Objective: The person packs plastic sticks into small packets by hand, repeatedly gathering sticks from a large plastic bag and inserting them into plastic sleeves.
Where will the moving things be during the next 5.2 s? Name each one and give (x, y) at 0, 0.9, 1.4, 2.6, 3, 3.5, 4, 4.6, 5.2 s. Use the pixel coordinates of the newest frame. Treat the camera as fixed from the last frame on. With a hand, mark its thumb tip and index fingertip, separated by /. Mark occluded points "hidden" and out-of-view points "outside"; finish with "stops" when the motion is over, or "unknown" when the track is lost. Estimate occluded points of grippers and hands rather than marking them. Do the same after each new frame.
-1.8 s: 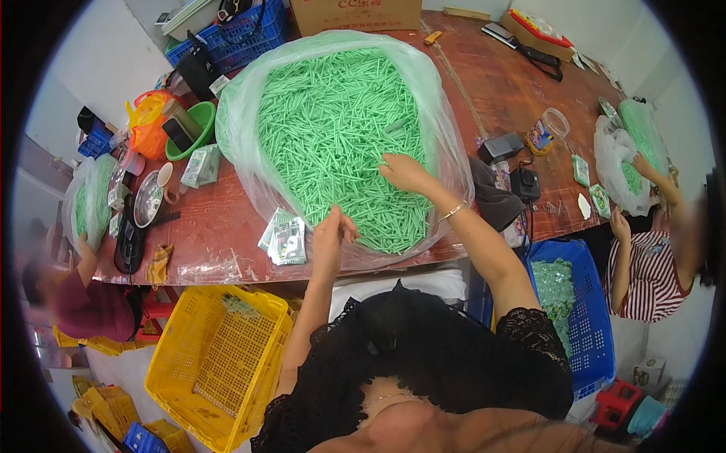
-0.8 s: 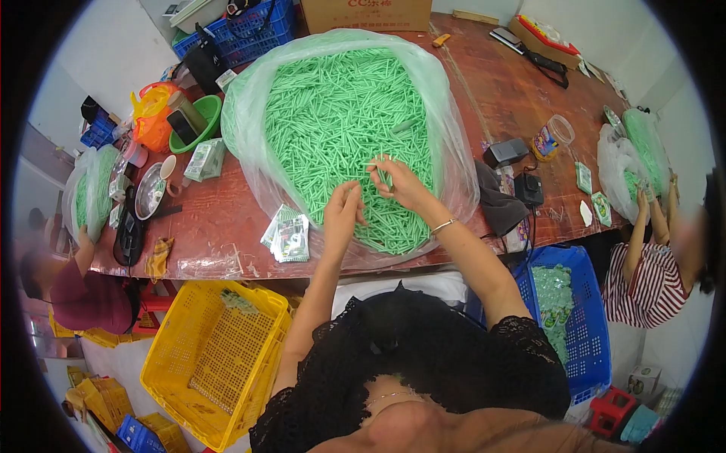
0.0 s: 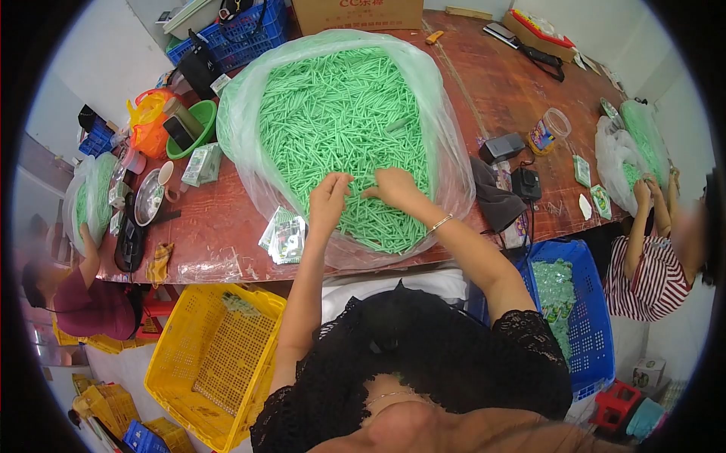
bunch of green plastic sticks: (375, 181) (386, 177) (409, 168) (384, 194) (410, 165) (386, 162) (392, 162) (405, 176) (374, 192)
small printed plastic packet: (288, 240) (288, 240) (288, 240) (288, 239) (271, 230) (332, 220) (323, 220) (324, 234) (349, 216)
left hand: (345, 177)/(352, 179) (351, 188)/(357, 188) (382, 192)/(373, 169) (278, 232)/(267, 238) (254, 229)/(254, 226) (327, 206)/(324, 204) (373, 183)/(371, 183) (312, 213)/(305, 212) (343, 205)/(339, 205)
right hand: (365, 187)/(382, 183) (367, 181)/(379, 183) (396, 161)/(392, 173) (366, 189)/(363, 204) (396, 166)/(404, 168) (376, 171)/(383, 167) (377, 164)/(380, 167) (388, 172)/(385, 185) (356, 204)/(359, 199)

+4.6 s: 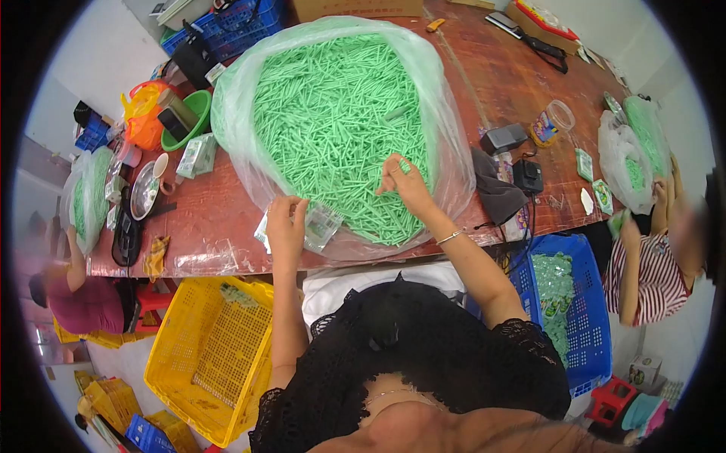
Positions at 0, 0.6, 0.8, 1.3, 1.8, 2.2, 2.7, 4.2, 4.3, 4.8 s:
bunch of green plastic sticks: (404, 166) (372, 183) (377, 180) (398, 172) (380, 176) (376, 178) (378, 165) hidden hidden hidden
small printed plastic packet: (320, 226) (345, 208) (352, 201) (358, 204) (361, 206) (363, 202) (365, 198) (374, 181) (377, 180) (243, 222)
left hand: (307, 205)/(300, 204) (339, 196)/(335, 196) (345, 194)/(342, 196) (350, 196)/(349, 195) (353, 197)/(354, 194) (353, 193)/(355, 190) (356, 189)/(359, 184) (343, 183)/(338, 162) (339, 190)/(335, 170) (236, 223)/(228, 217)
right hand: (386, 162)/(383, 176) (353, 195)/(356, 189) (359, 191)/(361, 186) (397, 146)/(380, 164) (385, 143)/(356, 160) (376, 147)/(351, 163) (360, 153)/(342, 168) (380, 186)/(376, 177) (378, 178)/(375, 171) (354, 194)/(359, 197)

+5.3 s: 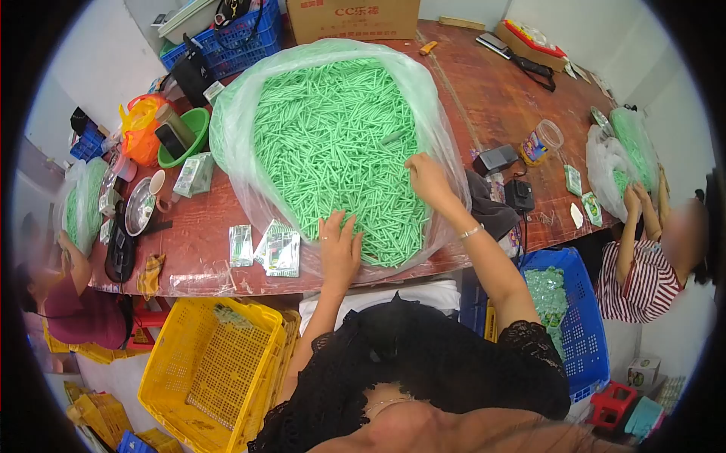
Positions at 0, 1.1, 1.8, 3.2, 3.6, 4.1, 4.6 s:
bunch of green plastic sticks: hidden (385, 164) (376, 178) (374, 185) (374, 199) (373, 191) (391, 198)
left hand: (359, 235)/(353, 219) (359, 235)/(359, 222) (354, 223)/(352, 210) (354, 186)/(352, 174) (368, 194)/(363, 180) (362, 196)/(362, 180) (357, 212)/(341, 185)
right hand: (411, 172)/(408, 167) (389, 172)/(390, 160) (366, 176)/(366, 185) (366, 190)/(362, 193) (359, 204)/(360, 195) (364, 189)/(371, 190) (371, 196)/(366, 200)

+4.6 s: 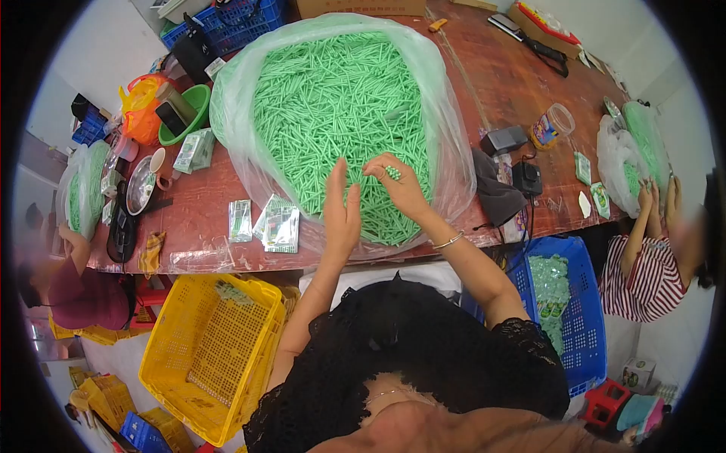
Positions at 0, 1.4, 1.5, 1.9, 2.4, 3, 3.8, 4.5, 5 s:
bunch of green plastic sticks: (392, 173) (385, 185) (383, 185) (368, 182) (378, 184) (394, 170) (370, 188) hidden hidden
small printed plastic packet: (280, 228) (280, 228) (281, 230) (280, 211) (353, 208) (366, 207) (367, 201) (331, 206) (320, 198)
left hand: (357, 186)/(341, 159) (274, 213)/(263, 216) (270, 221)/(258, 225) (286, 211)/(282, 210) (350, 190)/(348, 195) (357, 197)/(358, 197) (356, 190)/(357, 185) (327, 195)/(328, 184) (299, 195)/(291, 181)
right hand: (372, 170)/(367, 175) (364, 180)/(360, 181) (363, 179)/(358, 181) (343, 190)/(346, 184) (359, 193)/(368, 189) (400, 133)/(368, 155) (360, 165)/(350, 167) (341, 203)/(345, 200) (326, 208)/(327, 196)

